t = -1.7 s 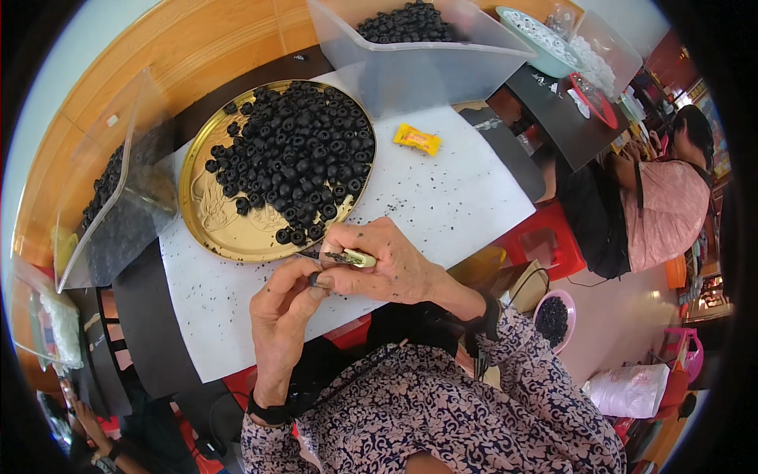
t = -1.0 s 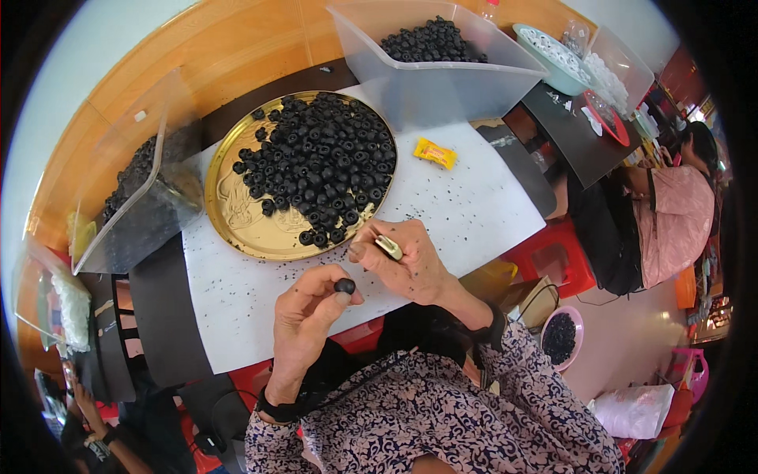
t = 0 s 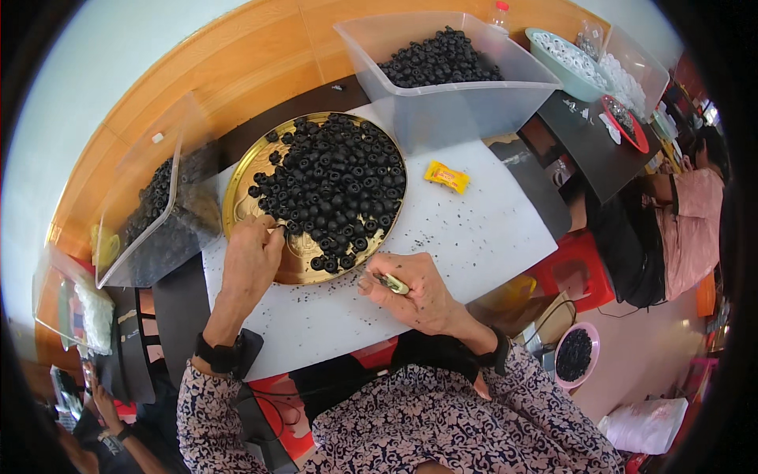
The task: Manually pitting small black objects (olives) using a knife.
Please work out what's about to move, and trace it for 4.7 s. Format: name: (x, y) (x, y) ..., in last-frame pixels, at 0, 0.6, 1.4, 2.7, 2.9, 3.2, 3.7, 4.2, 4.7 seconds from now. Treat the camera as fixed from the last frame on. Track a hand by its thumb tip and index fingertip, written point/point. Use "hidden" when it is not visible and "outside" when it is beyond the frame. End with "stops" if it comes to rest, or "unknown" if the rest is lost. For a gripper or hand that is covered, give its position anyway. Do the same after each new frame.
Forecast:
small knife with pale green handle: (385, 278) (383, 279) (393, 259) (377, 275) (347, 297) (343, 302) (341, 301) (357, 262) (336, 298)
small black olive-like piece: (281, 235) (280, 236) (360, 277) (339, 286) (333, 289) (331, 291) (332, 293) (322, 314) hidden
left hand: (276, 232)/(273, 227) (283, 243)/(282, 225) (360, 290)/(355, 268) (337, 294)/(344, 274) (329, 295)/(336, 278) (326, 297)/(333, 283) (327, 304)/(335, 286) (324, 324)/(331, 312) (324, 311)/(328, 290)
right hand: (365, 288)/(373, 284) (366, 291)/(374, 281) (369, 282)/(367, 274) (366, 288)/(371, 279) (360, 301)/(363, 283) (370, 298)/(361, 282) (369, 298)/(363, 283) (360, 277)/(367, 269) (339, 318)/(351, 297)

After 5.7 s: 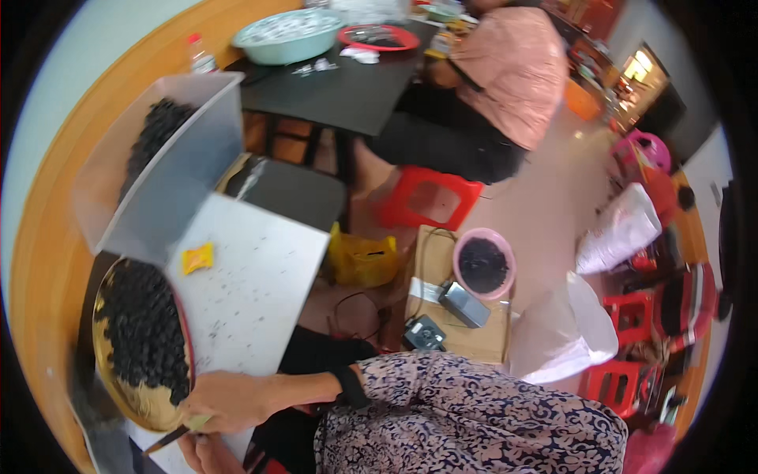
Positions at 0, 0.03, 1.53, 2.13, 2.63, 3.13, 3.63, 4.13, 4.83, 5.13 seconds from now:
small knife with pale green handle: (182, 430) (182, 436) (205, 366) (194, 377) (195, 379) (191, 360) (206, 398) (213, 410) (198, 369) (198, 401)
small black olive-like piece: hidden hidden (169, 405) (180, 409) (193, 413) (185, 412) (183, 414) (181, 417) (187, 435) (188, 427)
left hand: (194, 442)/(179, 417) (195, 442)/(179, 415) (179, 411)/(168, 398) (191, 413)/(182, 395) (208, 414)/(199, 393) (201, 413)/(196, 398) (192, 420)/(190, 403) (195, 418)/(191, 405) (199, 436)/(202, 427) (201, 428)/(201, 413)
right hand: (201, 437)/(206, 424) (202, 437)/(205, 425) (191, 394)/(210, 404) (198, 405)/(188, 399) (202, 411)/(198, 404) (196, 407)/(192, 393) (212, 388)/(203, 382) (227, 394)/(207, 388) (195, 385)/(204, 380) (201, 421)/(209, 412)

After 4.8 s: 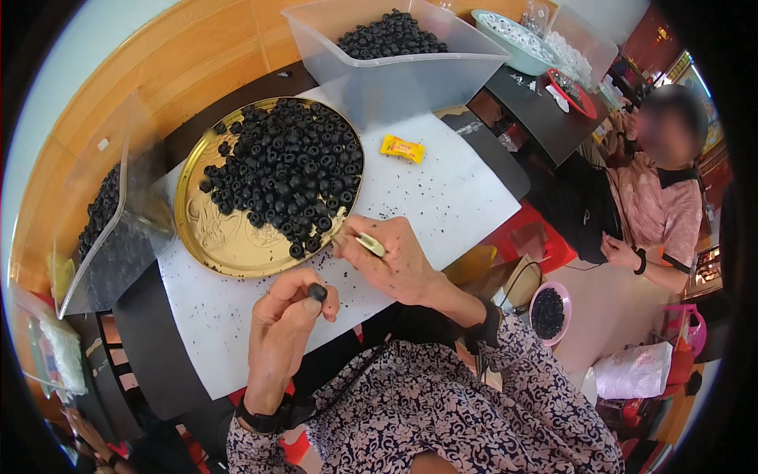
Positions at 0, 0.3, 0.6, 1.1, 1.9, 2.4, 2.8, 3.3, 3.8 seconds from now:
small knife with pale green handle: (355, 237) (340, 265) (337, 262) (325, 279) (312, 275) (338, 262) (336, 238) (354, 244) (365, 236)
small black olive-like piece: (316, 292) (318, 284) (319, 283) (310, 288) (296, 295) (308, 298) (309, 293) (303, 288) (302, 287)
left hand: (314, 301)/(322, 294) (317, 294)/(326, 279) (321, 295)/(328, 279) (306, 293)/(316, 274) (295, 306)/(304, 293) (307, 308)/(316, 293) (307, 301)/(319, 289) (297, 293)/(312, 283) (296, 291)/(311, 280)
right hand: (339, 249)/(348, 250) (331, 287)/(336, 283) (327, 286)/(335, 285) (337, 277)/(345, 267) (338, 273)/(340, 255) (320, 292)/(334, 295) (326, 269)/(329, 288) (333, 291)/(340, 289) (347, 273)/(333, 268)

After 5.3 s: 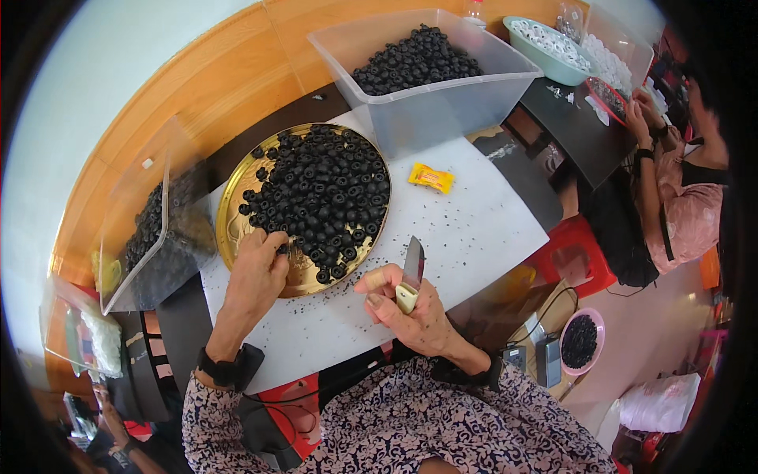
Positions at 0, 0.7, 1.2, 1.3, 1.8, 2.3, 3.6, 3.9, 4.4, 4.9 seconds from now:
small knife with pale green handle: (411, 276) (373, 248) (384, 253) (380, 255) (365, 262) (335, 307) (359, 289) (350, 289) (354, 285) (361, 284)
small black olive-like piece: (282, 248) (332, 295) (334, 298) (330, 298) (323, 300) (315, 299) (318, 311) (325, 315) (331, 313) (320, 312)
left hand: (282, 257)/(285, 241) (336, 309)/(333, 283) (343, 313)/(335, 291) (343, 312)/(334, 290) (326, 308)/(328, 292) (317, 308)/(325, 294) (318, 318)/(328, 310) (326, 321)/(335, 309) (328, 320)/(340, 302) (318, 317)/(330, 302)
right hand: (374, 297)/(362, 291) (342, 284)/(341, 290) (344, 289)/(348, 297) (338, 295)/(344, 300) (341, 295)/(344, 299) (354, 313)/(355, 291) (342, 303)/(347, 306) (336, 307)/(349, 308) (340, 303)/(353, 306) (346, 302)/(358, 301)

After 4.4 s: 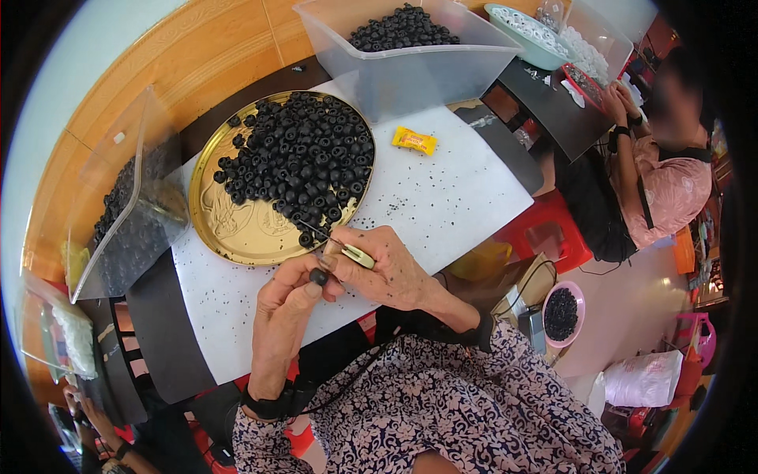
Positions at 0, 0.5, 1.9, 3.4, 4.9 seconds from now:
small knife with pale green handle: (341, 245) (348, 244) (345, 214) (337, 248) (347, 232)
small black olive-like piece: (319, 276) (307, 274) (284, 271) hidden hidden
small black olive-like piece: (306, 239) (306, 239) (306, 239) (320, 276) (326, 261)
left hand: (314, 286)/(325, 266) (303, 282)/(315, 266) (278, 280)/(283, 263) (322, 289)/(317, 264) (326, 273)/(326, 252)
right hand: (327, 265)/(340, 270) (333, 264)/(345, 264) (340, 233)/(346, 245) (334, 262)/(334, 252) (334, 258)/(347, 259)

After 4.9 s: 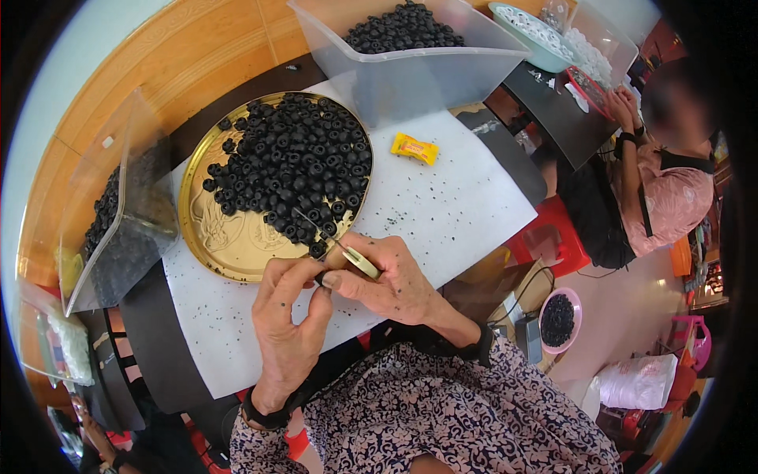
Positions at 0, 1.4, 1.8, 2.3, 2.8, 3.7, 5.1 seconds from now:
small knife with pale green handle: (343, 249) (304, 301) (319, 259) (325, 281) (330, 280) (296, 317) (328, 265)
small black olive-like piece: (322, 278) (296, 291) (295, 313) (308, 299) (305, 299) (288, 305) (299, 306)
left hand: (322, 290)/(322, 270) (299, 305)/(297, 285) (301, 323)/(299, 313) (311, 310)/(311, 289) (307, 308)/(312, 295) (277, 322)/(288, 290) (300, 315)/(303, 302)
right hand: (331, 277)/(344, 276) (336, 295)/(328, 280) (321, 267)/(332, 266) (315, 308)/(331, 296) (325, 303)/(333, 291) (330, 312)/(318, 296) (322, 300)/(332, 295)

